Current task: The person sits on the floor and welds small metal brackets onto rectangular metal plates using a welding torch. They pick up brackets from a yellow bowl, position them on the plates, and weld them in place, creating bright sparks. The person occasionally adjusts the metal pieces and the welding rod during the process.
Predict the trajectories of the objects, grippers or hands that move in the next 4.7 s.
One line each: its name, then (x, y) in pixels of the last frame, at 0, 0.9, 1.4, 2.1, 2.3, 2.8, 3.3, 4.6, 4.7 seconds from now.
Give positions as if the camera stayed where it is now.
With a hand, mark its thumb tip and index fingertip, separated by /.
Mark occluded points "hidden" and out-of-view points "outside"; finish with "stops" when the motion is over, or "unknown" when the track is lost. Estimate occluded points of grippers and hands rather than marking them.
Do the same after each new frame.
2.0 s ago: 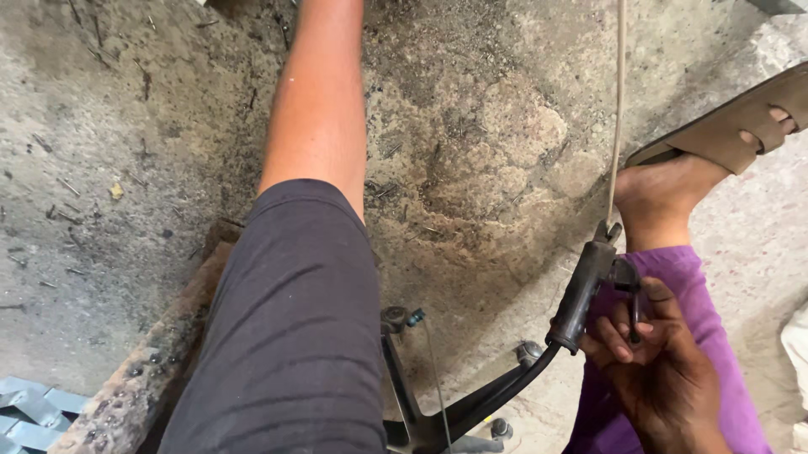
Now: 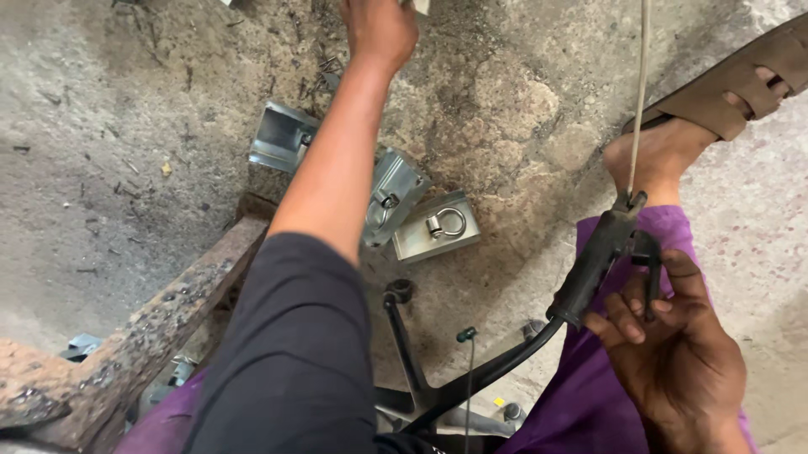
black electrode holder with welding rod: (598, 262) (609, 268) (622, 261) (605, 233) (644, 237) (773, 316) outside (325, 289) (292, 301)
galvanized metal box with ring: (285, 139) (285, 139) (330, 143) (360, 150) (397, 269) outside outside outside outside
galvanized metal box with ring: (419, 6) (480, 186) (482, 187) (482, 187) (482, 187) (482, 187) (482, 187) hidden hidden
left hand: (408, 8)/outside (466, 248)/(474, 236) (368, 133)/(361, 138) (371, 138)/(366, 146) (407, 198)/(406, 198) outside outside outside outside
right hand: (666, 308)/(667, 265) (678, 316)/(681, 279) (692, 306)/(695, 268) (655, 265)/(677, 215) (684, 242)/(697, 220) outside/(783, 295) outside (365, 295)/(300, 253) (310, 303)/(254, 258)

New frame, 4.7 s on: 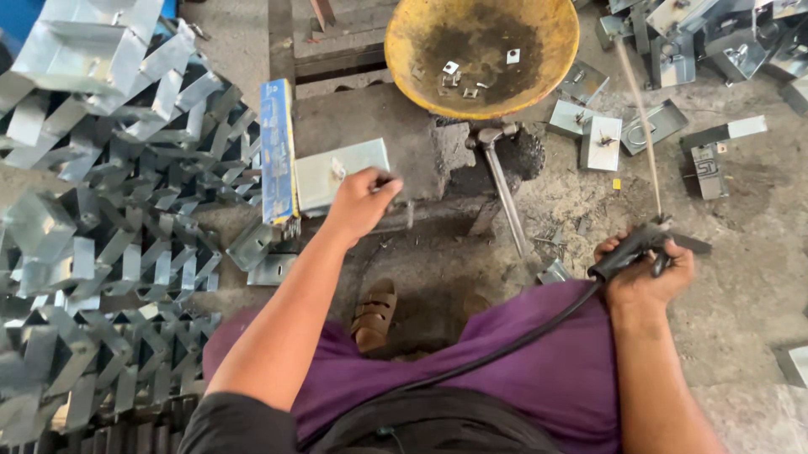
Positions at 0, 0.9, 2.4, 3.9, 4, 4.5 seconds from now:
black electrode holder with welding rod: (633, 248) (639, 254) (638, 249) (658, 242) (642, 244) (445, 313)
small square metal bracket: (451, 68) hidden (372, 202) (323, 225) (317, 222) (303, 223)
left hand: (398, 185)/(395, 187) (454, 67)/(461, 67) (371, 186)/(377, 187) (327, 223)/(332, 226) (320, 220)/(325, 222) (306, 221)/(312, 225)
right hand: (674, 243)/(640, 231) (678, 250)/(645, 234) (677, 237)/(650, 229) (694, 225)/(669, 221) (669, 226)/(651, 222) (408, 331)/(452, 273)

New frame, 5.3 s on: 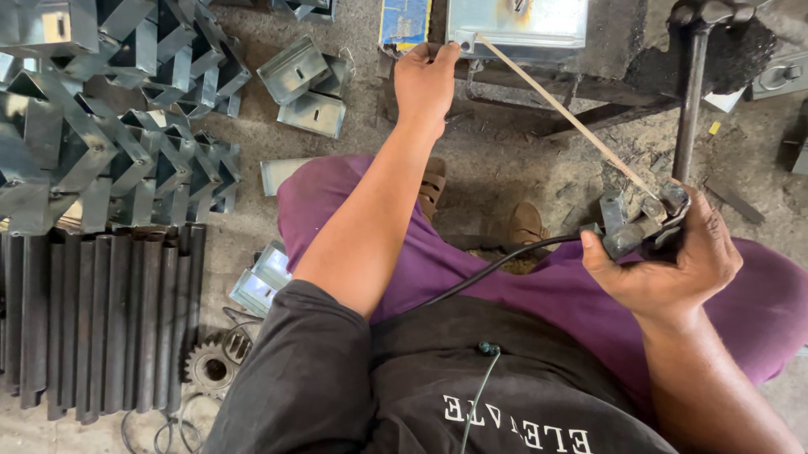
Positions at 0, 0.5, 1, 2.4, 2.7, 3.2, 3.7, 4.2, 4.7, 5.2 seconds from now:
black electrode holder with welding rod: (641, 227) (643, 226) (645, 227) (713, 208) (701, 209) (497, 250) (485, 230) (484, 221) (472, 224) (479, 223)
small square metal bracket: (463, 44) (464, 44) hidden (470, 35) (460, 36) outside stops
left hand: (453, 45)/(455, 57) (453, 43)/(455, 55) (453, 44)/(455, 52) (459, 37)/(459, 57) (462, 34)/(463, 51) (557, 150)/(541, 148) (554, 150)/(542, 144) (558, 141)/(544, 135) stops
right hand: (586, 229)/(671, 181) (593, 236)/(670, 188) (588, 229)/(669, 191) (637, 212)/(730, 176) (624, 231)/(701, 183) (474, 280)/(519, 215) (468, 259)/(500, 190) (470, 254)/(501, 185) (461, 257)/(488, 188) (466, 253)/(494, 182)

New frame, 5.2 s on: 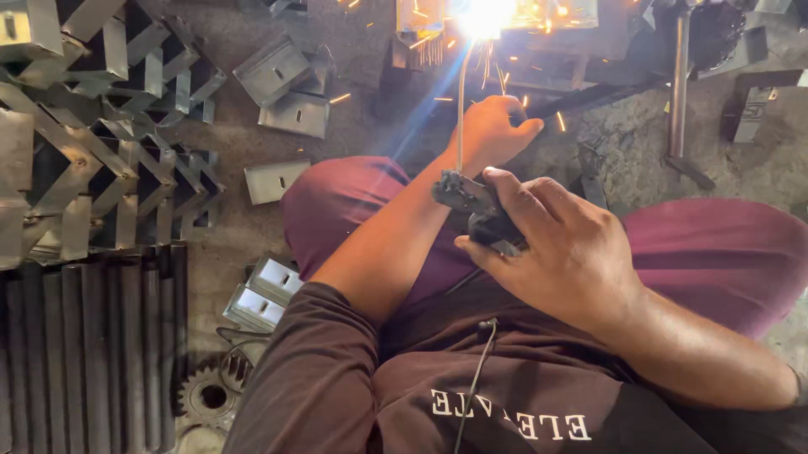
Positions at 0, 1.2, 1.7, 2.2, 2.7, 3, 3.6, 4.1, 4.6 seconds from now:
black electrode holder with welding rod: (477, 209) (790, 132) (788, 144) (780, 139) (660, 120) (648, 123) (644, 111) (656, 107) (717, 129)
galvanized metal box with ring: (537, 13) outside outside outside outside outside stops
small square metal bracket: hidden hidden hidden hidden hidden hidden hidden (439, 65) (449, 42)
left hand: (538, 126)/(519, 126) (585, 26)/outside (505, 65)/(472, 2) (511, 60)/outside (433, 35)/outside (442, 17)/outside (444, 108)/(454, 92) (450, 67)/(448, 63) (447, 43)/(446, 23)
right hand: (465, 241)/(490, 166) outside outside (794, 107)/outside (616, 123)/(692, 83) (609, 125)/(674, 85) (602, 117)/(668, 75) (619, 109)/(682, 80) (649, 145)/(711, 110)

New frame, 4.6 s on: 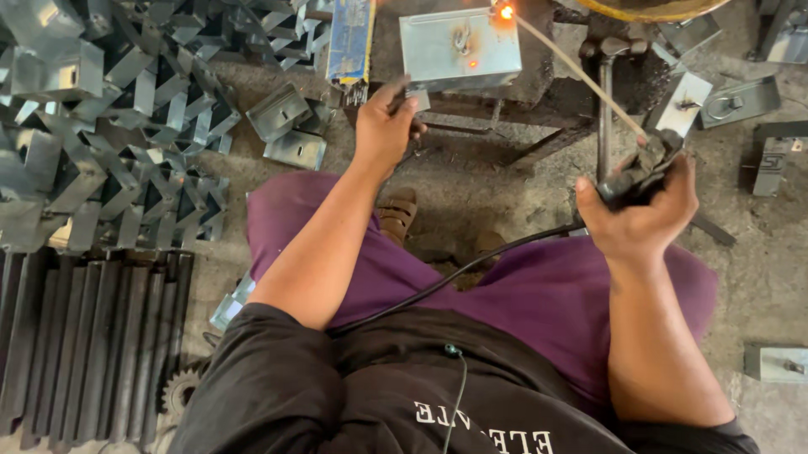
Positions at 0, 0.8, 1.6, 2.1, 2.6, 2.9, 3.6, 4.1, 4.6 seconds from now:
black electrode holder with welding rod: (641, 170) (577, 202) (565, 206) (554, 210) (551, 211) (552, 212) (510, 226) (426, 241) (419, 230)
small square metal bracket: (418, 98) (412, 83) hidden hidden hidden hidden (444, 74) stops
left hand: (415, 99)/(415, 83) (406, 89)/(409, 105) (407, 94)/(410, 97) (410, 92)/(409, 93) (407, 82)/(408, 94) (406, 82)/(406, 88) (437, 108)/(439, 117) (479, 203)/(478, 177) (478, 200)/(476, 183)
right hand: (584, 184)/(636, 154) (535, 213)/(577, 183) (519, 213)/(562, 187) (517, 217)/(554, 185) (513, 218)/(556, 181) (515, 219)/(551, 188) (472, 248)/(528, 189) (422, 261)/(431, 207) (417, 251)/(421, 196)

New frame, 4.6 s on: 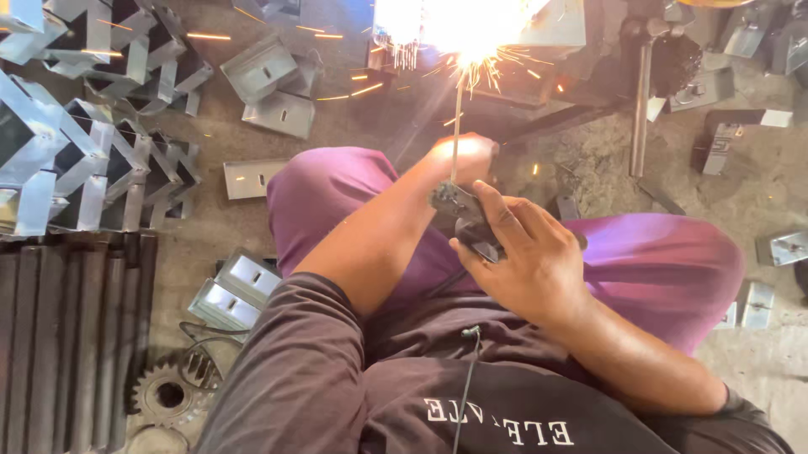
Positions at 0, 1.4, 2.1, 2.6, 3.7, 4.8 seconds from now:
black electrode holder with welding rod: (467, 218) (712, 193) (652, 311) (646, 306) (642, 299) (592, 320)
galvanized metal box with ring: (528, 21) (528, 21) (566, 28) (567, 33) (572, 21) hidden
left hand: (487, 186)/(483, 169) (516, 117)/(514, 94) (475, 64)/(472, 65) (478, 80)/(461, 61) (499, 42)/(502, 47) outside
right hand: (458, 241)/(477, 182) (717, 193)/(782, 157) (661, 307)/(639, 288) (665, 311)/(636, 296) (655, 301)/(636, 284) (608, 341)/(584, 332)

